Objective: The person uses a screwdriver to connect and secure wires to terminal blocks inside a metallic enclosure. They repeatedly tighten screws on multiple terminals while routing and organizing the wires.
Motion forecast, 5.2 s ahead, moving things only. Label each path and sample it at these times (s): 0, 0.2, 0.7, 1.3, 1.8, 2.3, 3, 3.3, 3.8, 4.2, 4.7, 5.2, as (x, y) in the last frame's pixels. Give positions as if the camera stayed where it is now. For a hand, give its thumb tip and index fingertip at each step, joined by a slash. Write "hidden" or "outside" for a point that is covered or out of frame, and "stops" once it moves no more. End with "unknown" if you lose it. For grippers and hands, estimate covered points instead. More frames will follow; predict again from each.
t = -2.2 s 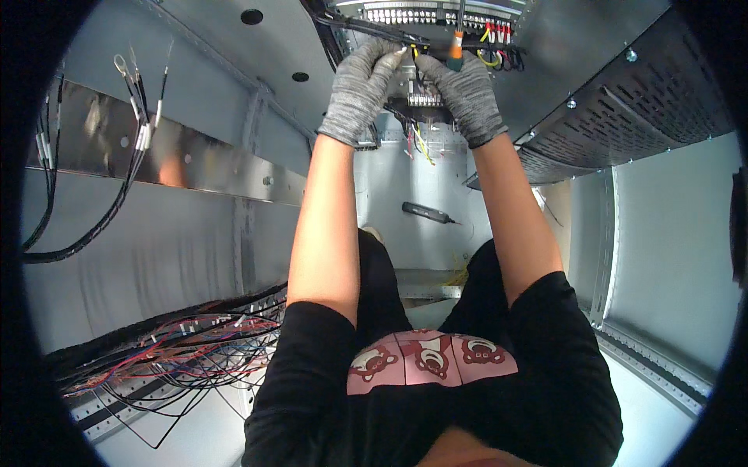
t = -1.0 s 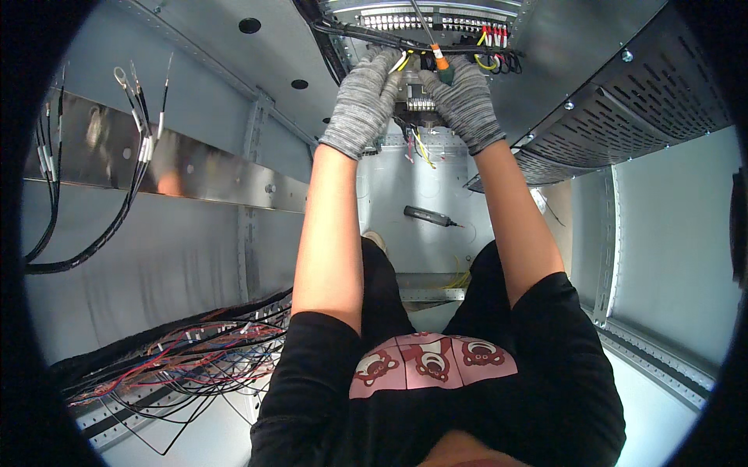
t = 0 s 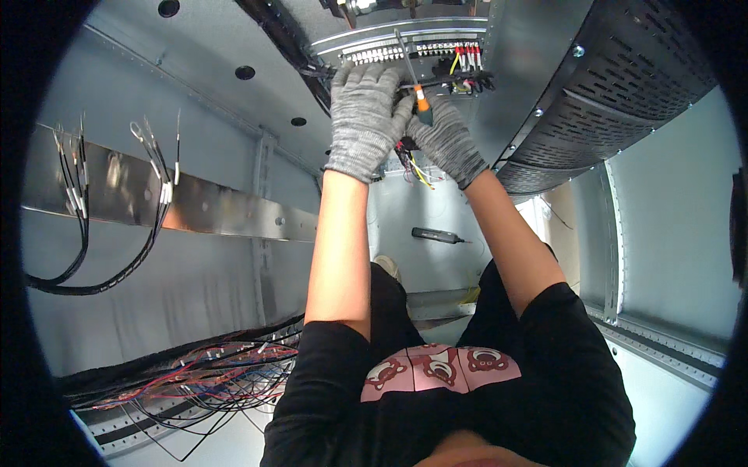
orange and green screwdriver: (421, 98) (440, 112) (434, 105) (444, 99) (422, 115) (408, 115) (437, 108) (441, 105) (454, 94) (454, 92) (441, 97) (444, 96)
bunch of black wires with red tips: hidden hidden hidden (427, 67) (418, 79) (411, 89) (413, 76) (407, 82) (381, 59) (389, 63) (399, 69) (408, 74)
left hand: (407, 99)/(395, 70) (402, 105)/(387, 80) (398, 105)/(387, 84) (389, 89)/(382, 82) (407, 88)/(400, 83) (399, 92)/(397, 87) (406, 105)/(404, 88) (397, 89)/(391, 80) (381, 78)/(382, 76) (383, 82)/(381, 81) (412, 98)/(410, 97) (398, 94)/(397, 83)
right hand: (405, 117)/(411, 96) (406, 125)/(411, 105) (396, 120)/(395, 109) (401, 114)/(402, 87) (388, 128)/(382, 109) (399, 136)/(400, 110) (434, 119)/(430, 90) (433, 113)/(436, 89) (439, 102)/(438, 85) stops

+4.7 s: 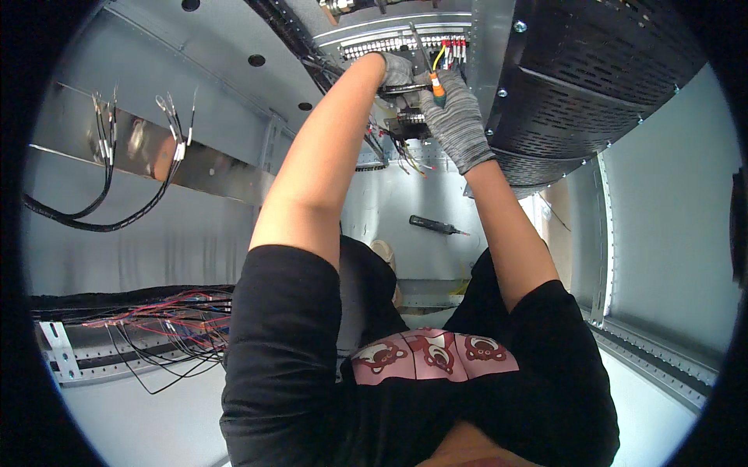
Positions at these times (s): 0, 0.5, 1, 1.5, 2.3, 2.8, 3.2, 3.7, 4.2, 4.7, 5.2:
orange and green screwdriver: (436, 85) (439, 84) (456, 72) (478, 50) (486, 46) (479, 43) (482, 45) (479, 46) (475, 46) (467, 45) (478, 49)
bunch of black wires with red tips: (406, 59) (415, 65) (423, 44) (431, 47) (429, 45) (429, 44) (401, 38) (405, 40) (418, 43) (424, 48) (427, 52)
left hand: (418, 88)/(418, 87) (403, 83)/(405, 72) (421, 56)/(415, 49) (427, 60)/(416, 49) (425, 58)/(420, 50) (425, 56)/(414, 51) (407, 47)/(404, 44) (404, 55)/(398, 41) (408, 57)/(403, 51) (410, 55)/(407, 53) (416, 57)/(409, 51)
right hand: (431, 90)/(432, 77) (430, 94)/(435, 77) (431, 85)/(436, 73) (449, 53)/(458, 43) (449, 46)/(452, 42) (444, 50)/(446, 43) (442, 50)/(448, 48) (441, 48)/(448, 45) (439, 53)/(440, 48) (432, 54)/(435, 48) (442, 54)/(446, 50)

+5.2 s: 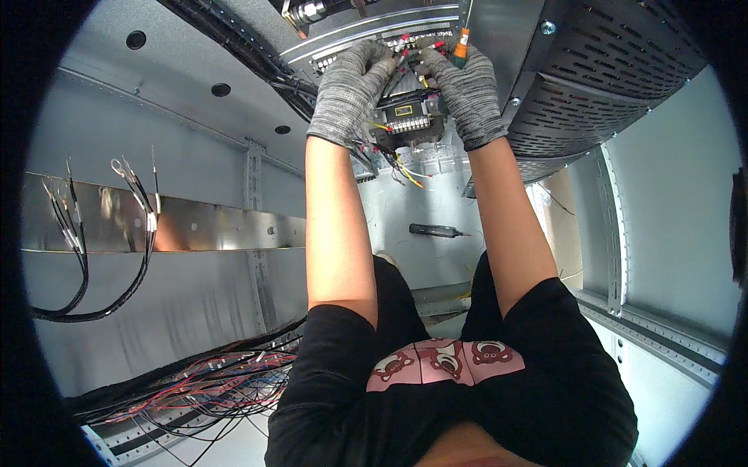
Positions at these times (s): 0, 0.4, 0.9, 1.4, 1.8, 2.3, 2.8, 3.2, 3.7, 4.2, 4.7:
bunch of black wires with red tips: (404, 56) (410, 50) (412, 51) (400, 54) (396, 64) (381, 46) (310, 61) (300, 77) (420, 50) stops
left hand: (393, 64)/(384, 58) (400, 67)/(386, 59) (402, 70)/(389, 61) (395, 65)/(378, 58) (384, 88)/(377, 77) (387, 69)/(377, 63) (329, 53)/(316, 52) (313, 68)/(278, 58) (406, 58)/(395, 50) (407, 62)/(400, 61) (406, 59)/(400, 60)

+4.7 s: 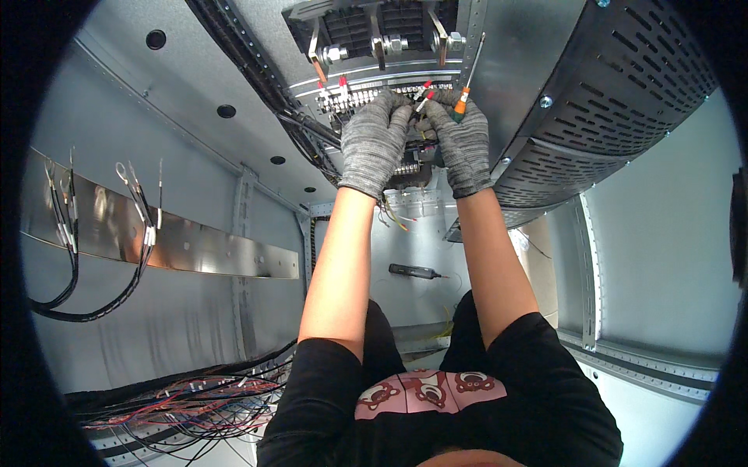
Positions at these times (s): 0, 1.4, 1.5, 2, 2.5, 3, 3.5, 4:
orange and green screwdriver: (463, 100) (460, 112) (463, 111) (467, 105) (463, 91) (452, 97) (467, 134) (438, 198)
bunch of black wires with red tips: (421, 100) (407, 127) (406, 125) (408, 116) (418, 120) (403, 110) (391, 91) (412, 99)
left hand: (408, 108)/(400, 108) (408, 134)/(408, 115) (408, 134)/(406, 113) (415, 128)/(410, 110) (418, 132)/(407, 115) (408, 124)/(400, 117) (392, 117)/(374, 104) (400, 169)/(395, 162)
right hand: (427, 104)/(430, 98) (413, 126)/(404, 116) (414, 126)/(406, 120) (415, 119)/(416, 111) (415, 94)/(428, 97) (411, 105)/(409, 105) (430, 128)/(432, 123) (415, 193)/(414, 197)

